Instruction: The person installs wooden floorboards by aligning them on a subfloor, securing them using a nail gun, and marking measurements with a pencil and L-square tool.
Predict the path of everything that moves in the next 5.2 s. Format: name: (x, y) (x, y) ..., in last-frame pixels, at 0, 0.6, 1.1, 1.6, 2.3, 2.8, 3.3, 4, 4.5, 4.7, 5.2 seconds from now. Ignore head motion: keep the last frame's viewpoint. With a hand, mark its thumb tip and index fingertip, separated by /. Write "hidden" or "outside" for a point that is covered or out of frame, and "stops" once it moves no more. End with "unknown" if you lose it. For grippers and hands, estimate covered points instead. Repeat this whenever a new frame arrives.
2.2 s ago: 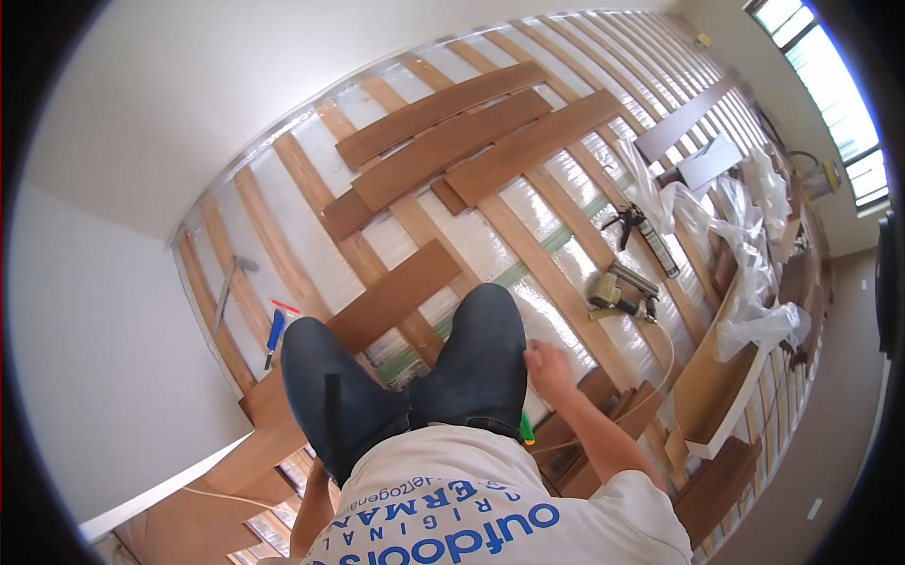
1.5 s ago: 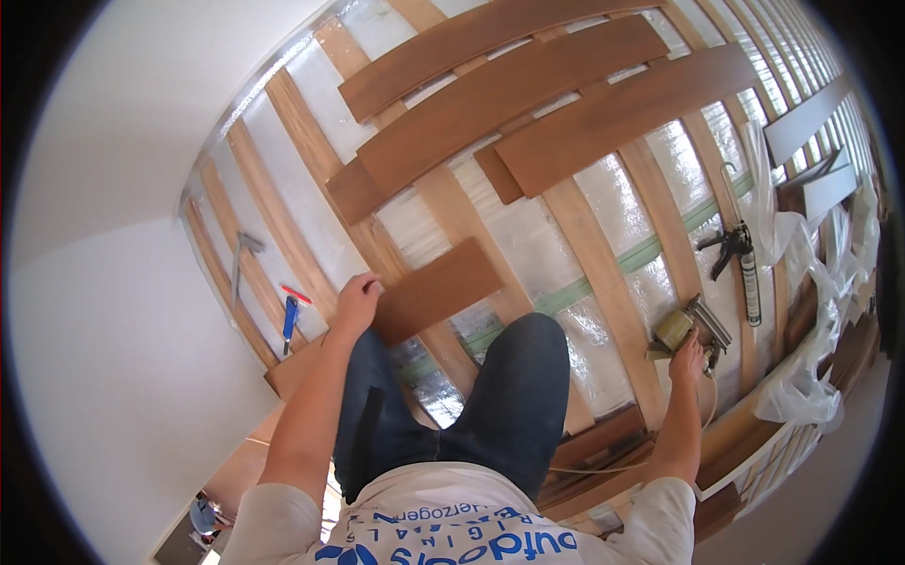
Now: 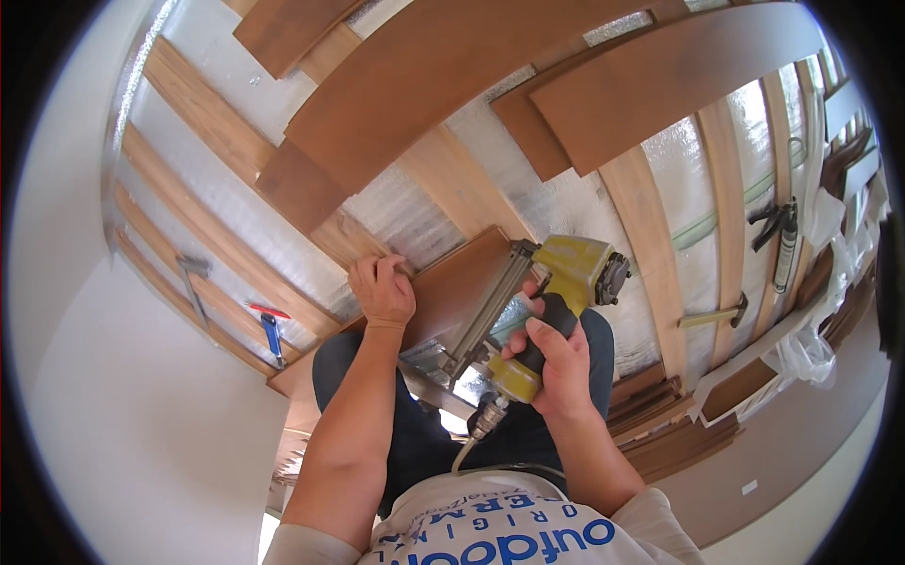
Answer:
yellow pneumatic nail gun: (552, 304) (570, 331) (532, 280) (496, 245) (519, 234) (407, 323) (376, 321) (388, 307) (394, 293) (395, 296) (407, 295)
left hand: (392, 272)/(399, 256) (392, 271)/(399, 256) (405, 265)/(404, 255) (421, 267)/(415, 261) (416, 266)/(420, 261) (351, 284)/(356, 276) (320, 317)/(320, 315) stops
right hand: (534, 322)/(534, 293) (554, 348)/(555, 320) (543, 306)/(543, 266) (489, 278)/(498, 240) (508, 275)/(521, 242) (404, 369)/(424, 313) (372, 353)/(385, 309) (378, 345)/(395, 309) (382, 330)/(401, 292) (379, 330)/(401, 294) (385, 337)/(407, 288)

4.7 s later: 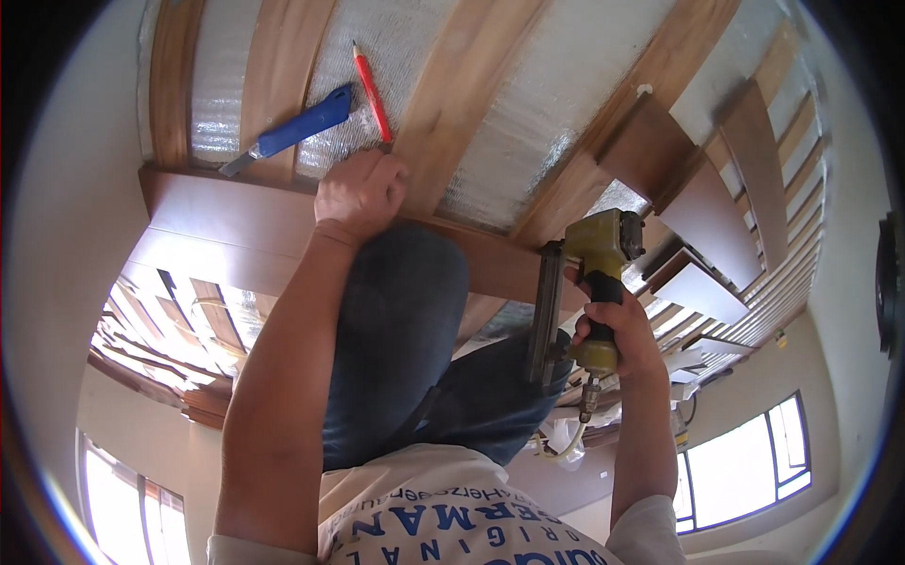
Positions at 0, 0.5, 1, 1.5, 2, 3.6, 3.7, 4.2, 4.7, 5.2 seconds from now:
yellow pneumatic nail gun: (594, 282) (608, 292) (597, 283) (605, 359) (604, 410) (183, 443) (138, 336) (142, 211) (106, 184) (126, 171)
blue utility knife: (297, 129) (297, 129) (297, 129) (297, 129) outside outside stops
left hand: (394, 171)/(397, 175) (390, 173)/(396, 177) (388, 171)/(396, 174) (388, 175)/(392, 172) (386, 41)/(411, 15) (225, 218)/(202, 183) (225, 219)/(202, 185) (235, 234)/(219, 203) (211, 237)/(190, 203) (211, 237)/(190, 201)
right hand: (590, 305)/(578, 275) (607, 320)/(599, 283) (593, 309)/(583, 281) (610, 388)/(601, 372) (598, 432)/(590, 425) (228, 549)/(193, 414) (150, 414)/(151, 305) (125, 256)/(146, 206) (78, 233)/(129, 184) (90, 215)/(138, 183)

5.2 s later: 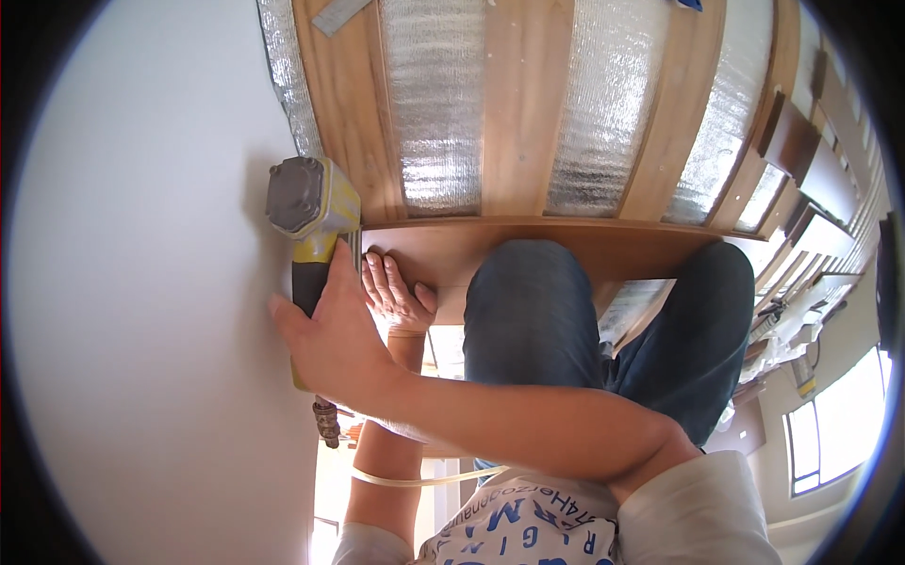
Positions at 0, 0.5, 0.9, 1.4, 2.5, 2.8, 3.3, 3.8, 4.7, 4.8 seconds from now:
yellow pneumatic nail gun: (317, 240) (364, 264) (372, 275) (592, 304) (530, 249) (552, 247) (584, 250) (692, 254) (705, 249) (711, 246)
left hand: (420, 283)/(385, 253) (417, 276)/(388, 254) (425, 272)/(402, 250) (405, 218)/(411, 200) (429, 193)/(429, 194) (423, 194)/(429, 191) (424, 191)/(428, 192) (404, 197)/(412, 190) stops
right hand: (284, 301)/(335, 249) (336, 301)/(354, 271) (376, 298)/(385, 262) (630, 346)/(608, 262) (551, 298)/(539, 246) (566, 292)/(555, 247) (594, 298)/(581, 256) (699, 301)/(680, 251) (706, 290)/(684, 257) (710, 284)/(689, 251)

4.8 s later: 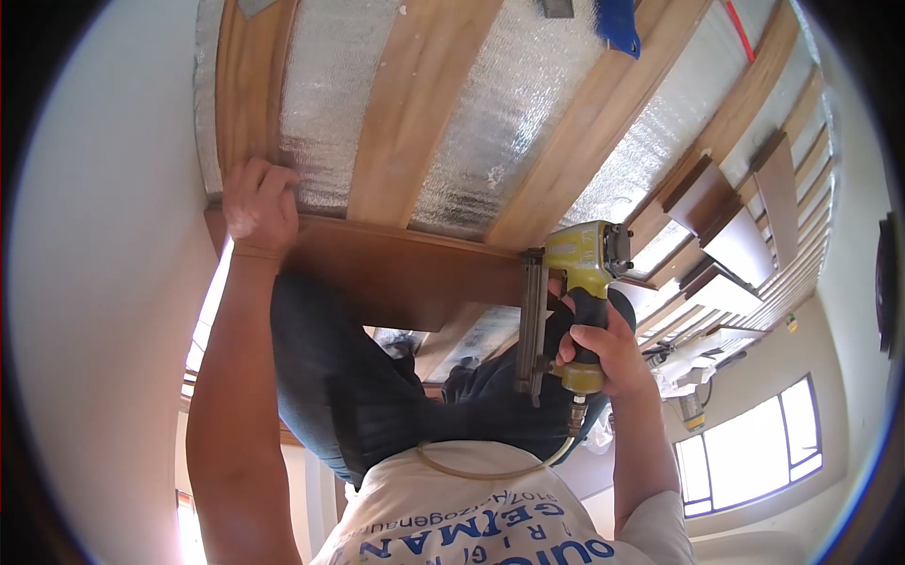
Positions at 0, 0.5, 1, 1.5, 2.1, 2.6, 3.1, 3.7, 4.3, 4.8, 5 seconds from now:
yellow pneumatic nail gun: (581, 292) (675, 320) (682, 344) (670, 384) (620, 326) (606, 342) stops
left hand: (282, 186)/(291, 179) (272, 184)/(284, 176) (264, 180)/(275, 175) (270, 168)/(281, 156) (327, 368)/(327, 357) (341, 343)/(341, 327) (340, 340)/(339, 329) (359, 344)/(356, 333) (309, 367)/(298, 357) (299, 343)/(293, 328) (286, 360)/(279, 343)
right hand: (574, 328)/(560, 292) (671, 354)/(668, 313) (686, 372)/(677, 344) (656, 412)/(675, 388) (610, 331)/(631, 326) (611, 327)/(622, 317) (539, 391)/(584, 373) (556, 380)/(591, 363) (547, 374)/(586, 358) (539, 392)/(571, 379) (558, 405)/(572, 395)

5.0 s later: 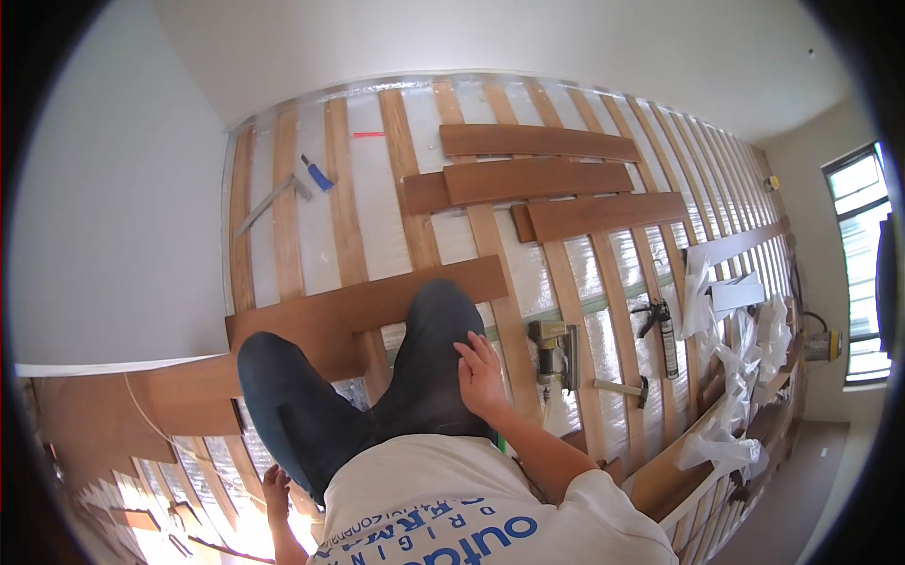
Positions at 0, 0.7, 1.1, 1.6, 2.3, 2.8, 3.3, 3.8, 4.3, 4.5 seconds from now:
short brown floorboard: (509, 179) (509, 179) (509, 179) (509, 179) (476, 185) (294, 254) (283, 259) (282, 285) stops
left hand: (281, 471)/(278, 464) (169, 522)/(159, 506) (211, 507)/(212, 497) (182, 425)/(186, 419) (214, 419)/(215, 406) (198, 429)/(197, 422) (182, 416)/(189, 413) (182, 412)/(187, 410) (194, 438)/(197, 437) (185, 444)/(189, 441)
right hand: (462, 359)/(461, 340) (457, 275)/(465, 260) (459, 275)/(466, 261) (492, 198)/(509, 208) (485, 197)/(473, 198) (283, 269)/(280, 276) (288, 270)/(289, 259) (327, 259)/(326, 245) (322, 246)/(319, 242) (338, 251)/(335, 242)

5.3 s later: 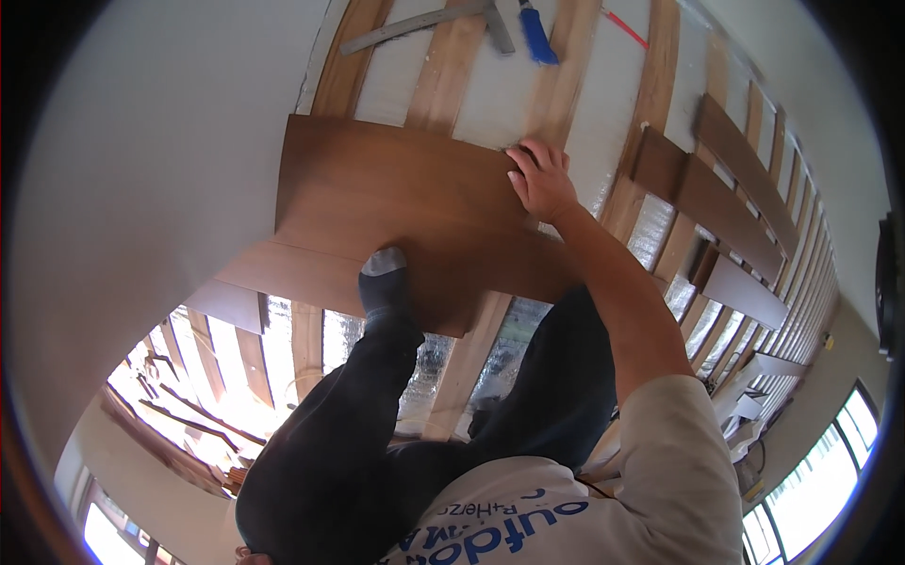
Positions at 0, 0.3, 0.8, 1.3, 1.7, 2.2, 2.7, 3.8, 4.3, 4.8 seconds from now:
metal L-square: (431, 20) (431, 20) (431, 20) (431, 20) (431, 20) (431, 20) (431, 20) (662, 318) (627, 273) (634, 266)
short brown floorboard: (403, 172) (391, 174) (387, 171) (403, 169) (403, 169) (403, 169) (403, 169) (403, 169) (408, 174) (431, 91)
left hand: outside outside outside outside outside outside/(299, 561) (275, 544)/(275, 530) (375, 95)/(381, 83) (414, 137)/(404, 129) (447, 62)/(434, 55)
right hand: (511, 175)/(508, 152) (505, 172)/(503, 149) (516, 174)/(512, 150) (512, 146)/(512, 121) (489, 52)/(498, 24) (558, 56)/(565, 34) (618, 38)/(619, 30) (618, 358)/(622, 352) (605, 344)/(608, 339) (606, 341)/(611, 333)

